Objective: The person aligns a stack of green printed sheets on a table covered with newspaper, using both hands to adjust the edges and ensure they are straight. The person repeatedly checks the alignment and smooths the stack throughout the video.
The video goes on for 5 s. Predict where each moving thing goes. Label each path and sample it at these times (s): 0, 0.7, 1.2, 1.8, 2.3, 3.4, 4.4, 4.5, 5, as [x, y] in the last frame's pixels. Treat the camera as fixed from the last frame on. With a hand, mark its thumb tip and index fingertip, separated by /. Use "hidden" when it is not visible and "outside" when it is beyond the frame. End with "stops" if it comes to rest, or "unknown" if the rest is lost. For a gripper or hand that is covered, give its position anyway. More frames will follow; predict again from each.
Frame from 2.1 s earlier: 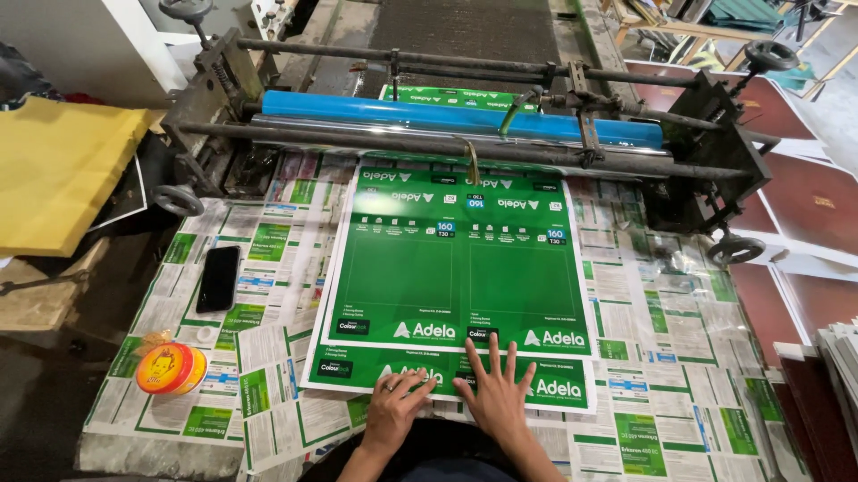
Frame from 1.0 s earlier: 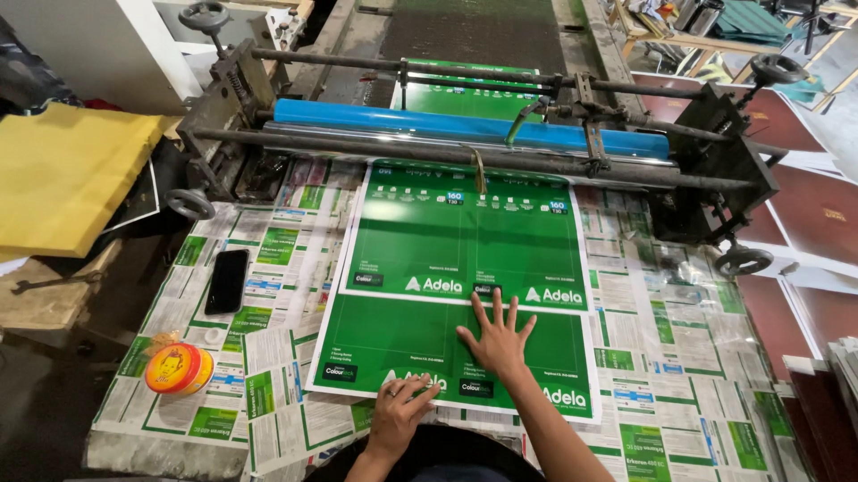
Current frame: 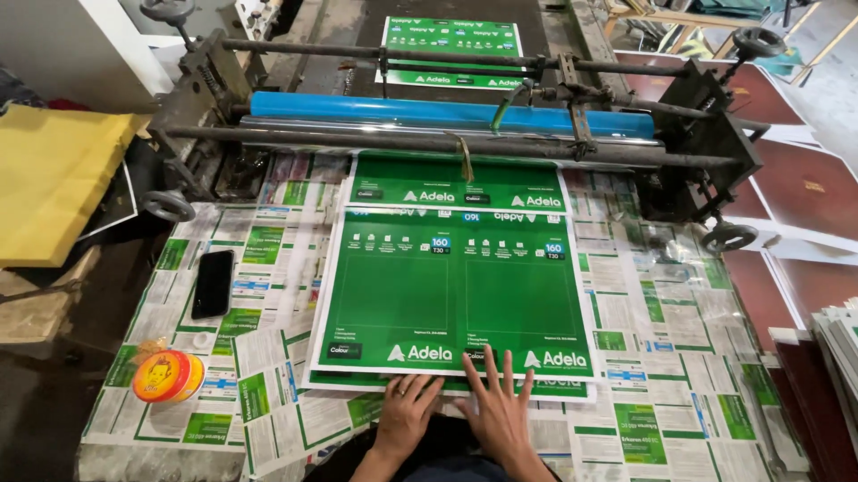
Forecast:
green printed sheet: [456, 268] [454, 244] [460, 224] [462, 202] [460, 22] stops
green printed sheet: [449, 384] [449, 384] [449, 384] [449, 384] [462, 288] [458, 262] [442, 32] stops
green printed sheet: hidden hidden hidden hidden [449, 374] [449, 374] [451, 319] [452, 302] [459, 277]
left hand: [437, 399]/[440, 374] [432, 398]/[438, 376] [432, 401]/[438, 379] [434, 401]/[438, 381] [438, 403]/[449, 390] [442, 404]/[443, 376] [433, 391]/[438, 374] [435, 394]/[441, 372] [442, 412]/[444, 380]
right hand: [456, 400]/[464, 351] [451, 368]/[463, 327] [451, 339]/[464, 300] [449, 314]/[465, 277] [491, 370]/[467, 340] [455, 377]/[470, 335] [454, 404]/[457, 348] [479, 392]/[463, 354] [461, 399]/[471, 354]

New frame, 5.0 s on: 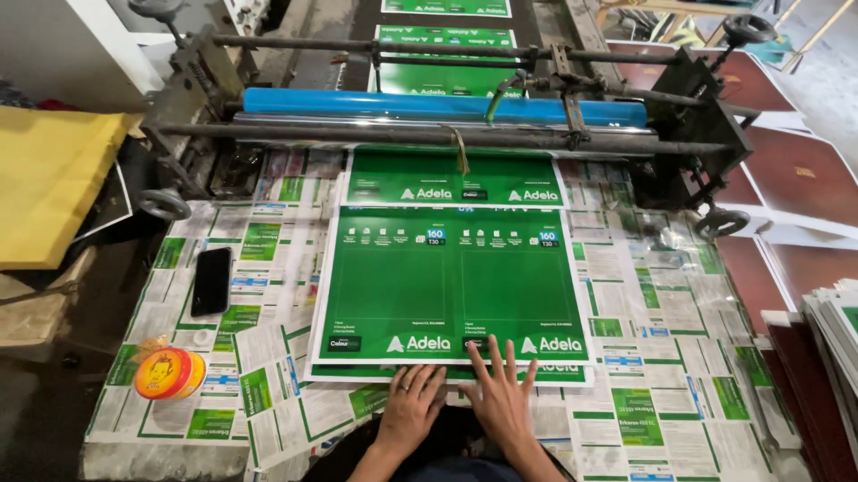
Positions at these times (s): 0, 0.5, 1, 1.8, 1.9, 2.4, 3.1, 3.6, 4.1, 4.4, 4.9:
green printed sheet: [453, 262] [450, 249] [449, 227] [443, 15] stops
green printed sheet: [452, 375] [452, 375] [452, 375] [440, 307] [442, 291] [452, 255] [455, 221] [457, 201] [456, 180] stops
green printed sheet: hidden hidden hidden hidden hidden [442, 352] [442, 352] [442, 352] [452, 291] [457, 265] [452, 265]
left hand: [442, 398]/[442, 367] [437, 392]/[442, 366] [435, 389]/[440, 367] [428, 386]/[437, 383] [427, 385]/[441, 373] [444, 406]/[445, 370] [445, 409]/[446, 371] [434, 387]/[436, 363] [430, 381]/[438, 376] [446, 413]/[442, 374] [439, 409]/[443, 371]
right hand: [460, 385]/[468, 340] [455, 370]/[468, 331] [458, 347]/[469, 309] [460, 409]/[457, 342] [479, 383]/[459, 356] [460, 389]/[470, 343] [459, 343]/[471, 304] [461, 310]/[473, 273] [489, 378]/[468, 345] [512, 355]/[486, 322] [455, 389]/[466, 343]

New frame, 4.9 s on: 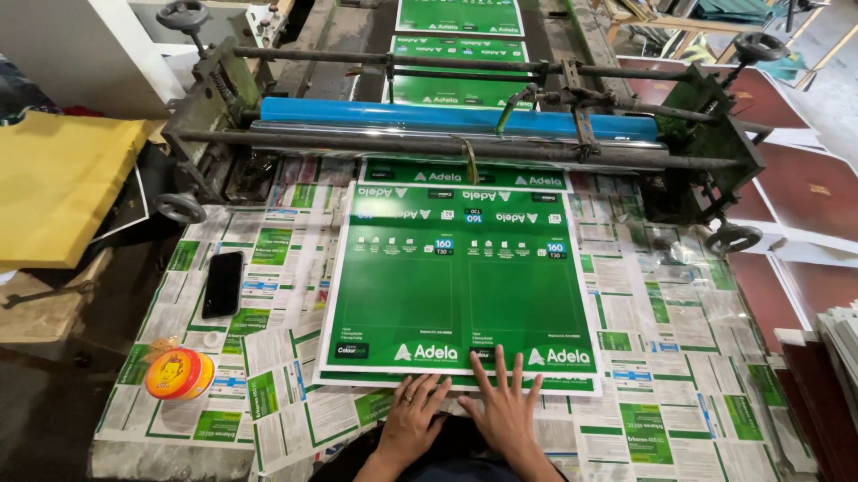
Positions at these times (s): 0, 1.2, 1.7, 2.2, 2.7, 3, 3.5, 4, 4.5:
green printed sheet: [461, 272] [463, 31] stops
green printed sheet: [459, 382] [456, 325] [459, 271] [467, 255] [470, 230] [471, 214] [453, 44] stops
green printed sheet: hidden hidden [458, 354] [458, 354] [458, 354] [458, 354] [463, 281] [465, 267] [465, 248]
left hand: [443, 418]/[448, 379] [432, 388]/[435, 372] [454, 415]/[455, 379] [451, 408]/[457, 378] [449, 404]/[454, 376] [439, 393]/[448, 371] [440, 377]/[443, 358] [452, 412]/[449, 379] [452, 416]/[450, 377]
right hand: [459, 399]/[472, 352] [460, 340]/[472, 291] [494, 381]/[484, 342] [466, 379]/[478, 339] [463, 347]/[475, 309] [462, 322]/[476, 286] [494, 359]/[473, 333] [461, 401]/[474, 353] [459, 368]/[474, 327]

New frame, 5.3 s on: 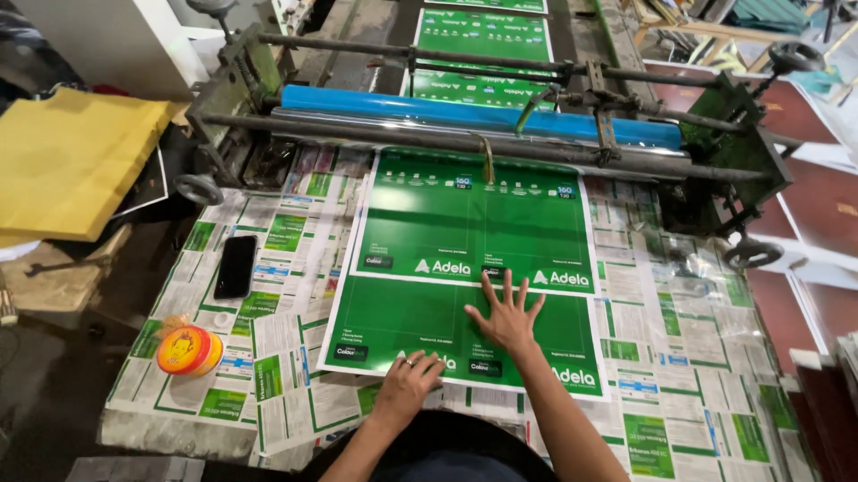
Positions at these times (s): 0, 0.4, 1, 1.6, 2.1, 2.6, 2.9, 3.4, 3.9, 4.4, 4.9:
green printed sheet: [476, 212] [476, 194] [476, 194] [476, 194] [476, 194] hidden hidden hidden hidden hidden hidden
green printed sheet: [459, 328] [452, 293] [476, 259] [473, 242] [481, 221] [480, 192] [480, 192] [480, 192] [480, 192] hidden hidden
green printed sheet: hidden [462, 360] [462, 360] [462, 360] [462, 360] [473, 305] [478, 273] [476, 271] [481, 245] [480, 227] [475, 200]
green printed sheet: hidden hidden hidden hidden hidden hidden [468, 364] [468, 364] [468, 364] [468, 364] [464, 311]
left hand: [439, 385]/[441, 364] [444, 390]/[450, 374] [448, 390]/[452, 365] [451, 392]/[447, 342] [448, 392]/[445, 342] [444, 371]/[443, 341] [440, 375]/[446, 356] [445, 396]/[442, 365] [445, 398]/[446, 357] stops
right hand: [466, 312]/[483, 276] [496, 349]/[478, 323] [464, 376]/[482, 335] [464, 349]/[481, 312] [465, 320]/[483, 286] [457, 333]/[468, 291] [494, 338]/[475, 309] [462, 386]/[479, 344] [465, 347]/[482, 311] [465, 319]/[482, 284] [458, 344]/[464, 303]

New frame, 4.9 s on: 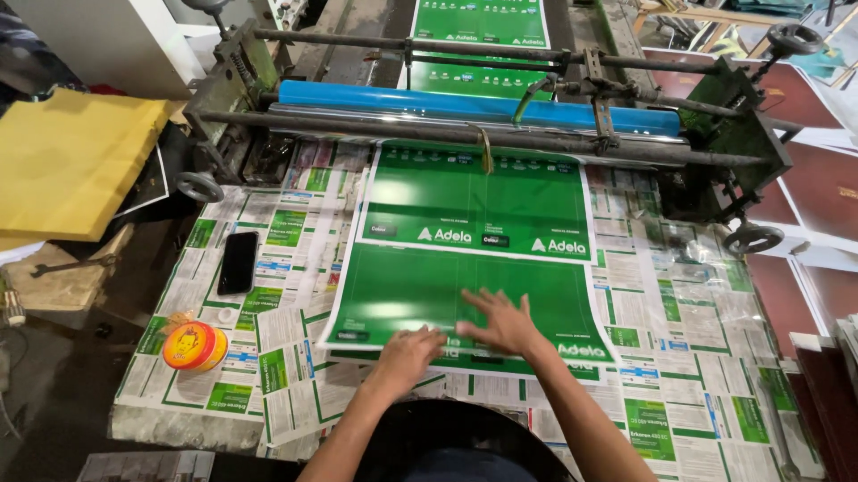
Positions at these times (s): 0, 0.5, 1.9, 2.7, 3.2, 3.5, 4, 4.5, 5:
green printed sheet: [465, 297] [473, 255] [487, 203] [487, 40] stops
green printed sheet: hidden [466, 342] [466, 342] [479, 259] [474, 251] [477, 237] [480, 213] [488, 198] [470, 38]
green printed sheet: hidden hidden hidden [469, 342] [469, 342] [469, 342] [469, 342] [469, 342] [483, 250]
left hand: [443, 362]/[446, 342] [447, 387]/[447, 352] [442, 388]/[449, 352] [461, 397]/[459, 361] [455, 398]/[455, 360] [456, 399]/[457, 362] [454, 402]/[456, 364] [441, 379]/[452, 349] [453, 386]/[452, 346]
right hand: [459, 332]/[465, 292] [467, 366]/[474, 324] [461, 302]/[483, 262] [519, 342]/[504, 310] [462, 378]/[483, 336] [469, 358]/[488, 317] [469, 322]/[488, 285] [471, 286]/[494, 254] [508, 322]/[489, 289]

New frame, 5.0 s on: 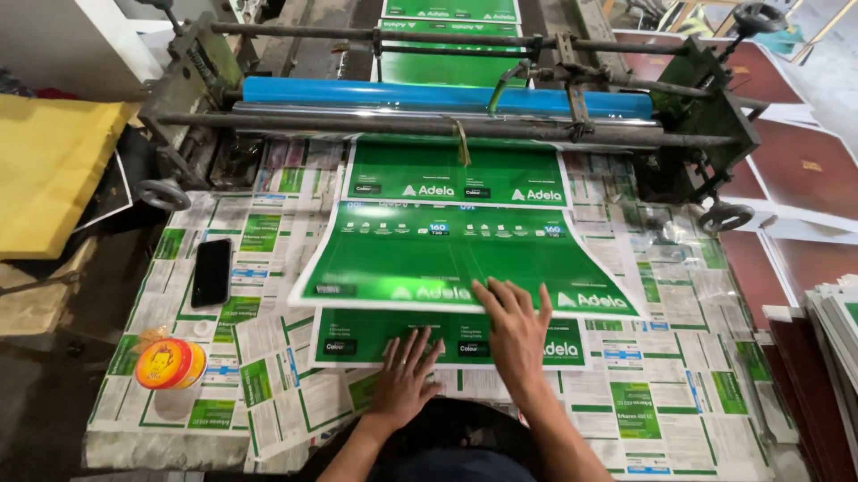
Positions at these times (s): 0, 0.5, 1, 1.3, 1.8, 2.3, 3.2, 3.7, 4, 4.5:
green printed sheet: [463, 249] [460, 241] [453, 219] [452, 203] [464, 185] [462, 5] stops
green printed sheet: [450, 337] [450, 337] [450, 337] [450, 337] [450, 337] [443, 280] [458, 243] [464, 220] [466, 200] [465, 185]
green printed sheet: hidden hidden hidden hidden hidden hidden [459, 338] [459, 338] [459, 338] [457, 306]
left hand: [447, 380]/[443, 340] [448, 382]/[444, 342] [395, 340]/[386, 322] [247, 298]/[201, 283] [410, 356]/[401, 328] [428, 370]/[432, 347] [451, 389]/[447, 347] [452, 390]/[448, 348] [453, 392]/[449, 349] [440, 376]/[448, 350]
right hand: [498, 313]/[477, 282] [457, 368]/[473, 324] [454, 329]/[471, 291] [451, 315]/[467, 278] [457, 273]/[475, 239] [474, 383]/[473, 329] [463, 374]/[476, 330] [470, 343]/[484, 305] [468, 316]/[484, 278] [464, 309]/[480, 269]

